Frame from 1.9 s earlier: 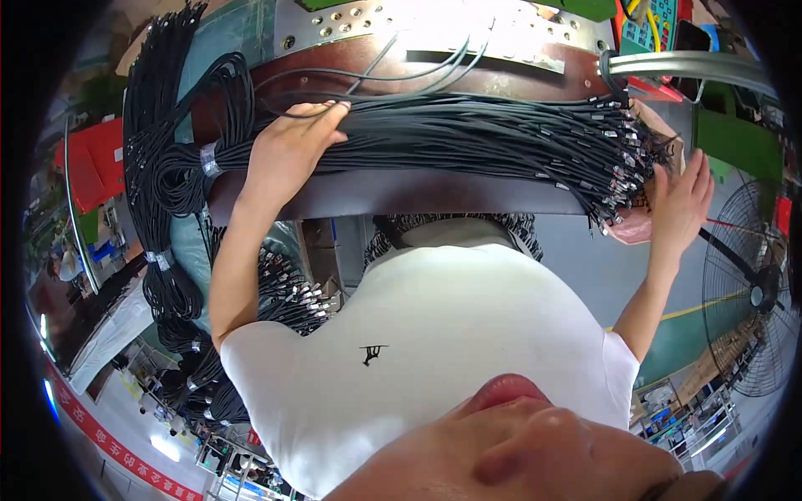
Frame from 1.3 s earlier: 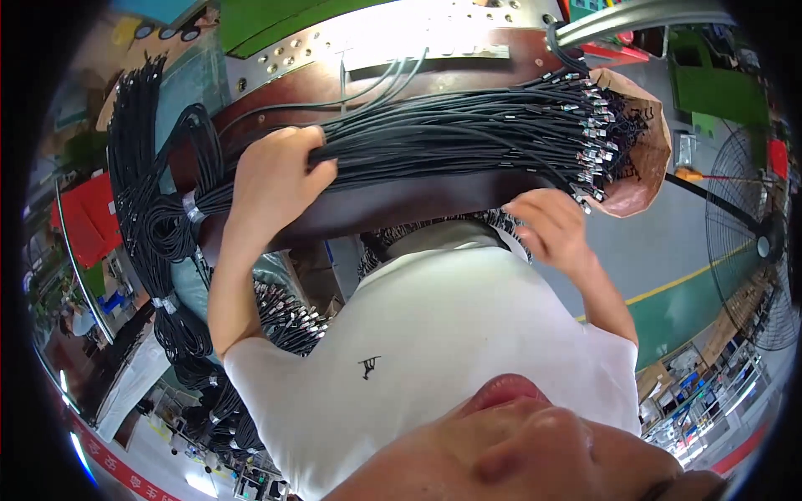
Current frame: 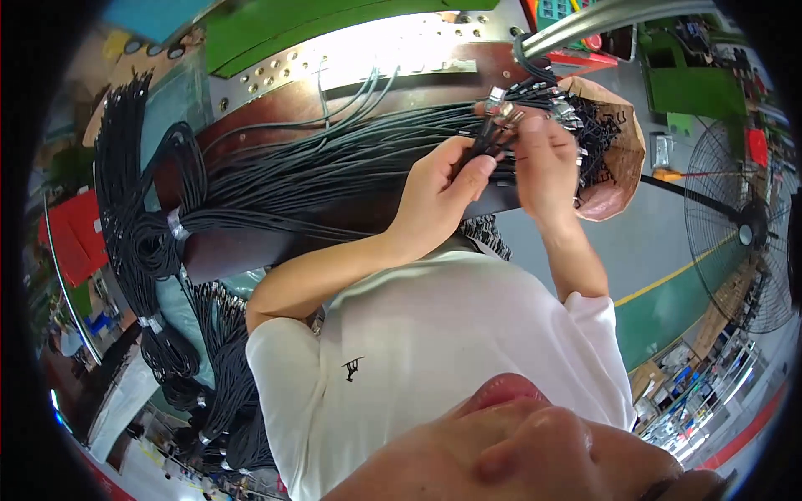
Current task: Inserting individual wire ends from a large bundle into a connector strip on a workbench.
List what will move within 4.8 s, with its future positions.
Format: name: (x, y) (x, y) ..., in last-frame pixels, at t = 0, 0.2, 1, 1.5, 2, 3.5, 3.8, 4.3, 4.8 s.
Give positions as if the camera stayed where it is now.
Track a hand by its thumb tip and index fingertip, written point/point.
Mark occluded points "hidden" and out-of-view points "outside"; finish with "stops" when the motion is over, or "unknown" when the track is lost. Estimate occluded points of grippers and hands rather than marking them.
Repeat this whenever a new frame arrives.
metal connector strip: (401, 75) (401, 75) (376, 103) (359, 120) (384, 103) (416, 102) (414, 102) (424, 101) (424, 101)
small bunch of black cables: (345, 113) (345, 113) (345, 113) (345, 113) (345, 113) (345, 113) (345, 113) (365, 85) (359, 117)
small bunch of black cables: (476, 150) (414, 147) (383, 155) (400, 170) (412, 156) (452, 161) (455, 166) (369, 99) (369, 99)
left hand: (491, 160)/(492, 170) (410, 140)/(438, 145) (372, 141)/(405, 152) (397, 144)/(430, 163) (405, 139)/(430, 170) (416, 145)/(393, 152) (310, 35)/(319, 37) (370, 7)/outside (361, 46)/(394, 67)
right hand: (521, 118)/(492, 124) (441, 131)/(438, 134) (419, 114)/(401, 106) (431, 121)/(410, 106) (439, 104)/(431, 91) (481, 94)/(471, 88) (480, 94)/(468, 84) (454, 21)/(441, 11) outside/(369, 4)

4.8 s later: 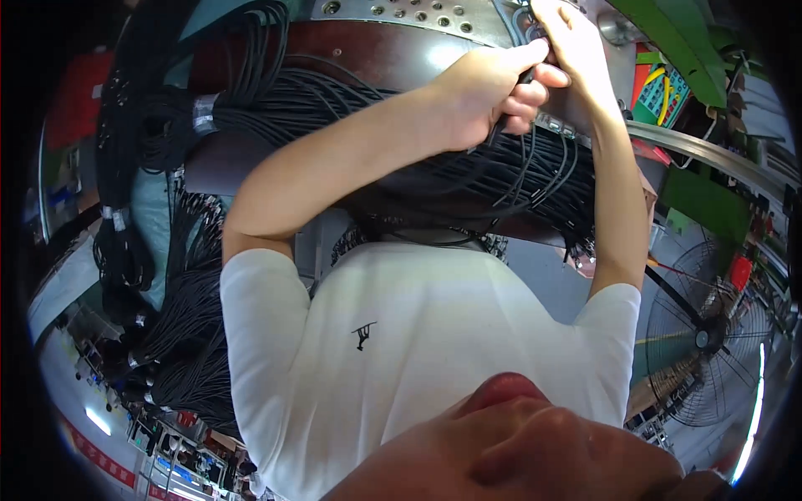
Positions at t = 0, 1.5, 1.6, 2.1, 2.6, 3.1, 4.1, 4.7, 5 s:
small bunch of black cables: (536, 185) (536, 185) (536, 185) (536, 185) (536, 185) (536, 185) (499, 83) (405, 36) (418, 84)
left hand: (541, 48)/(559, 86) outside outside outside (337, 254)/(351, 237) (320, 193)/(321, 185) (554, 225)/(591, 162) (373, 88)/(382, 69) (471, 186)/(457, 157)
right hand: (546, 4)/(534, 8) outside (560, 7)/(562, 7) outside/(573, 6) (653, 242)/(663, 232) (534, 232)/(539, 216) (542, 86)/(551, 74) (581, 108)/(587, 84) (542, 76)/(533, 65)

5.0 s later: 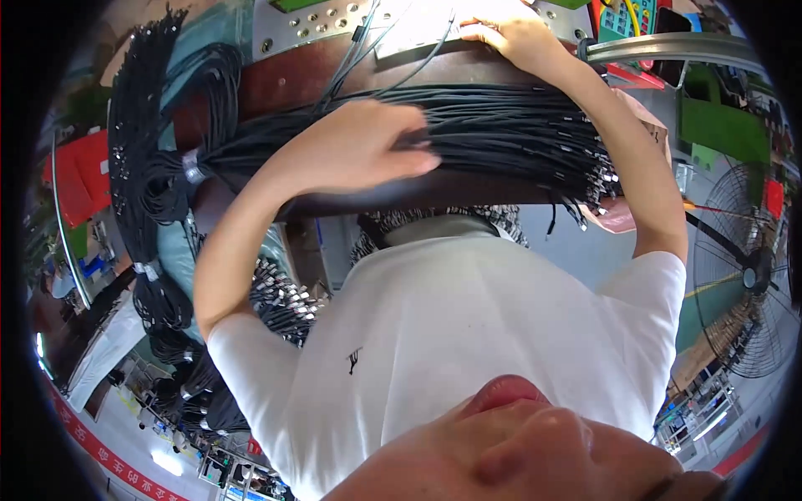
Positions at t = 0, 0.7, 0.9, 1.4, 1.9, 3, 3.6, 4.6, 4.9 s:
metal connector strip: (432, 40) (468, 75) (462, 77) (436, 72) (432, 76) (457, 77) (459, 77) (465, 69) (479, 75)
small bunch of black cables: (351, 65) (351, 65) (351, 65) (351, 65) (351, 65) (351, 65) (351, 65) (364, 72) (405, 49)
small bunch of black cables: hidden (525, 142) (484, 124) (436, 126) (454, 137) (473, 134) (484, 141) (495, 141) (490, 137)
left hand: (424, 165)/(405, 141) (529, 158)/(543, 159) (491, 134)/(506, 143) (429, 113)/(460, 122) (456, 125)/(485, 138) (467, 109)/(481, 138) (490, 115)/(498, 149) outside outside
right hand: (480, 34)/(469, 26) (511, 77)/(502, 52) (530, 106)/(524, 88) (457, 81)/(456, 74) (479, 85)/(464, 76) (512, 79)/(507, 73) (515, 81)/(511, 72) (531, 82)/(530, 71) outside

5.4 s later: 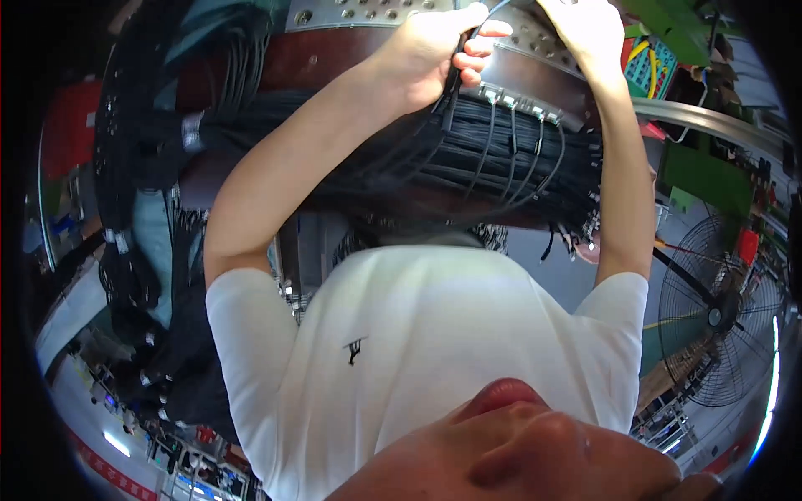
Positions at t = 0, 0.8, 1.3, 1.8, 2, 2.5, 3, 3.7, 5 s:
metal connector strip: hidden (485, 21) (485, 21) (485, 21) (485, 21) (485, 21) (485, 21) (485, 21) (499, 55)
metal connector strip: (516, 104) (482, 72) hidden hidden hidden hidden hidden hidden hidden
small bunch of black cables: (511, 163) (495, 152) (449, 59) (486, 57) (486, 57) (486, 57) (486, 57) (486, 57) (376, 18)
black plastic comb-shaped runner: hidden hidden (493, 14) (493, 14) (493, 14) (493, 14) (493, 14) (493, 14) (500, 43)
left hand: outside/(496, 8) (493, 101)/(496, 115) outside outside outside outside (324, 224)/(321, 217) (324, 193)/(326, 182) (452, 48)/(451, 27)
right hand: outside (523, 78)/(517, 61) outside outside outside outside (571, 239)/(577, 224) (539, 226)/(542, 211) (543, 62)/(539, 52)

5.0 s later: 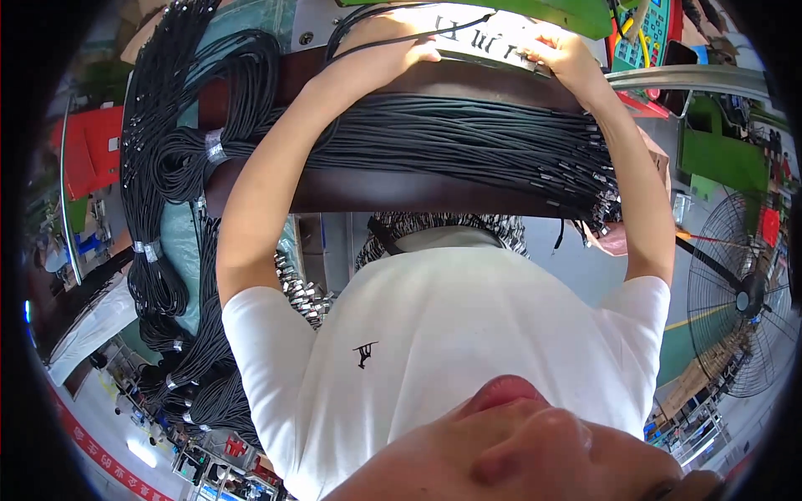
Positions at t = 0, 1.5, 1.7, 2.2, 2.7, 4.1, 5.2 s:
metal connector strip: (482, 53) (480, 62) (480, 62) (447, 51) (466, 89) stops
small bunch of black cables: (363, 35) (414, 81) stops
small bunch of black cables: hidden (597, 164) (583, 161) (481, 146) (464, 152) (479, 148) (478, 149)
left hand: (438, 53)/(435, 33) (613, 174)/(593, 183) (597, 166)/(591, 187) (489, 147)/(506, 158) (471, 144)/(489, 159) (470, 120)/(502, 149) (469, 129)/(499, 160)
right hand: (528, 54)/(523, 45) (651, 188)/(653, 186) (664, 182)/(661, 187) (490, 79)/(493, 58) (503, 95)/(501, 74) (496, 101)/(505, 95) (492, 105)/(496, 97)

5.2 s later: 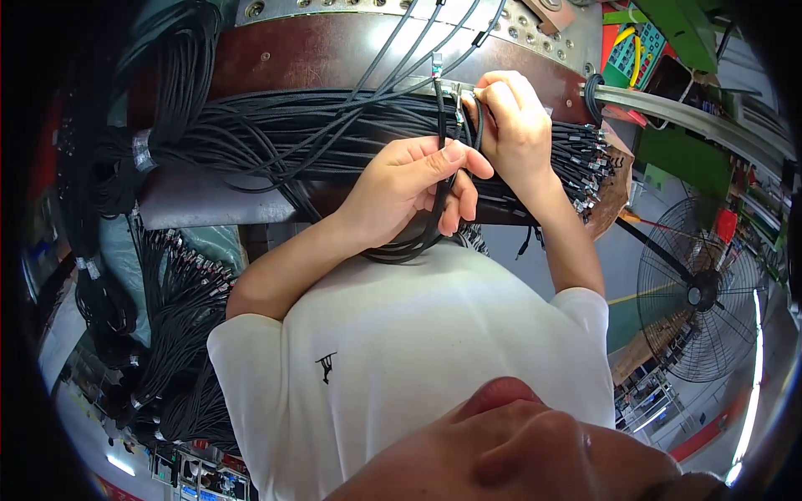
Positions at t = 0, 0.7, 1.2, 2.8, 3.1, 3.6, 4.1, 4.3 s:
metal connector strip: (449, 88) (468, 90) (486, 97) (461, 90) (441, 84) hidden hidden hidden
small bunch of black cables: (451, 150) (465, 155) (483, 139) (482, 155) (461, 154) (425, 47) (447, 66) (447, 66)
left hand: (454, 139)/(482, 175) (463, 112)/(488, 117) (505, 159)/(500, 197) unknown
right hand: (475, 103)/(483, 97) (504, 106)/(505, 93) (535, 109)/(539, 98) (500, 49)/(514, 24) (487, 88)/(483, 74) outside outside outside

